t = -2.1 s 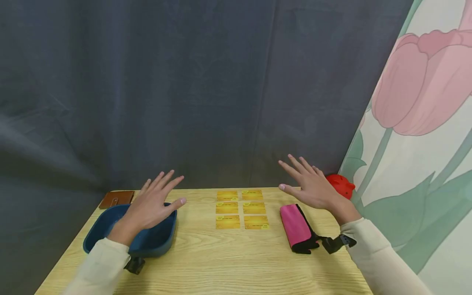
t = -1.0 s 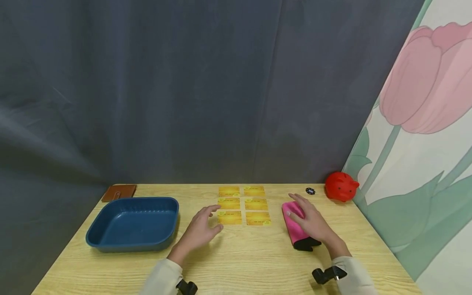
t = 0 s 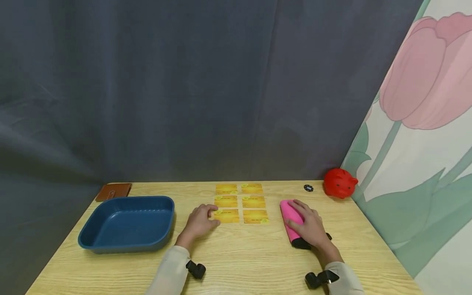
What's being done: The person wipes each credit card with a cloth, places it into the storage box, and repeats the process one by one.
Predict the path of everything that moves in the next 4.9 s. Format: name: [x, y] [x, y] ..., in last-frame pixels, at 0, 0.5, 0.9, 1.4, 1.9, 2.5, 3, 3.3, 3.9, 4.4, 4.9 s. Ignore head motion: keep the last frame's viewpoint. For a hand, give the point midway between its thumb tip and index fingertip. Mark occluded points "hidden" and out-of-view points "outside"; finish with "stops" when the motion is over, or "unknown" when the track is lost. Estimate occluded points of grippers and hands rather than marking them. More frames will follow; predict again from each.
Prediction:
pink and black cloth: [294, 223] [294, 224] [292, 223] [282, 219] [254, 216] [237, 221] [244, 217] [254, 213] [260, 210] stops
yellow credit card: [226, 216] [226, 216] [226, 220] [227, 215] [229, 206] [223, 205] [227, 205] [226, 201] [225, 201] [226, 195] [223, 193]
left hand: [225, 215] [224, 218] [223, 219] [223, 212] [227, 204] [229, 203] [228, 201] [223, 200] [220, 199] [220, 196] [216, 195]
right hand: [293, 210] [293, 212] [293, 211] [283, 205] [255, 204] [236, 209] [242, 204] [254, 200] [260, 195] stops

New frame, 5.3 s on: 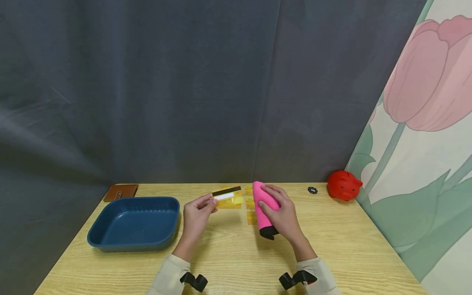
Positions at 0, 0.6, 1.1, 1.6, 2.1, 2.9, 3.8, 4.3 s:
pink and black cloth: [265, 209] [263, 210] [254, 214] [250, 217] [244, 221] [254, 214] [272, 206] [272, 206]
yellow credit card: [228, 197] [230, 199] [233, 202] [233, 203] [228, 206] [237, 207] [206, 193] [170, 196]
left hand: [221, 197] [226, 199] [230, 201] [231, 202] [234, 203] [237, 204] [199, 190] [162, 191]
right hand: [265, 195] [263, 197] [254, 202] [249, 205] [242, 210] [254, 201] [272, 193] [273, 193]

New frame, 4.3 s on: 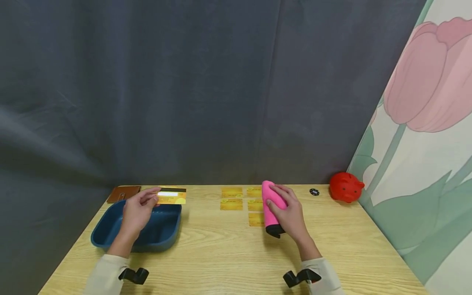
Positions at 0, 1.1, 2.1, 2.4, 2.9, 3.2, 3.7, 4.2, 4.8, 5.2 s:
pink and black cloth: [273, 207] [274, 208] [275, 209] [277, 208] [282, 206] [284, 206] [293, 205] [298, 205] stops
yellow credit card: [172, 196] [163, 217] [160, 221] stops
left hand: [164, 192] [155, 213] [148, 217] [155, 211] [191, 195] [214, 196] [244, 212] [254, 217] [258, 219] [258, 221]
right hand: [274, 194] [275, 194] [276, 195] [278, 194] [284, 192] [287, 191] [295, 190] [301, 190] stops

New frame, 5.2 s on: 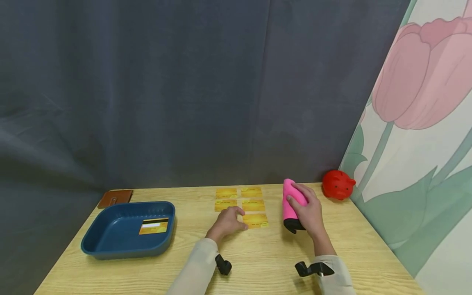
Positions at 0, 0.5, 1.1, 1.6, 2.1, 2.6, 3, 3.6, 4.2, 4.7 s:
pink and black cloth: [293, 205] [290, 205] [287, 205] [277, 206] [264, 211] [253, 216] [245, 221] [253, 216] [264, 211] [266, 209]
yellow credit card: [255, 220] [256, 219] [241, 211] [235, 204] [235, 202] [234, 203] [230, 204] [234, 204] [238, 201] [238, 203]
left hand: [252, 221] [252, 219] [238, 209] [230, 203] [230, 202] [234, 202] [237, 202] [237, 202] [232, 201] [232, 203]

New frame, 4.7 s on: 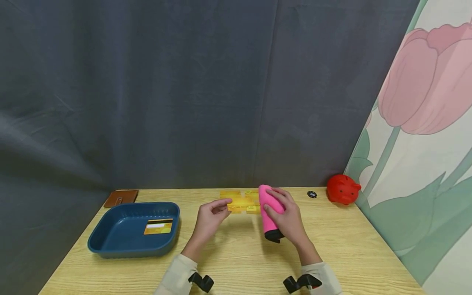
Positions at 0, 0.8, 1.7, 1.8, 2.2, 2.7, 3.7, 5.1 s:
pink and black cloth: [270, 212] [270, 212] [270, 212] [270, 212] [268, 213] [261, 217] [251, 223] [273, 212]
yellow credit card: [243, 205] [237, 202] [238, 203] [238, 203] [239, 203] [240, 204] [235, 208] [216, 191]
left hand: [236, 205] [231, 201] [232, 200] [232, 202] [234, 202] [236, 203] [242, 205] [209, 192]
right hand: [270, 199] [271, 199] [271, 198] [270, 199] [269, 199] [260, 204] [249, 210] [273, 198]

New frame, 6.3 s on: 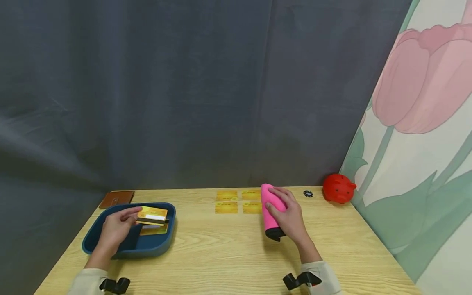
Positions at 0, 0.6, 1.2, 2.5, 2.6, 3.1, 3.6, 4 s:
yellow credit card: [152, 216] [153, 220] [152, 219] [158, 229] stops
left hand: [144, 212] [145, 217] [144, 217] [173, 198] [184, 195] [219, 203] [225, 207] [226, 207]

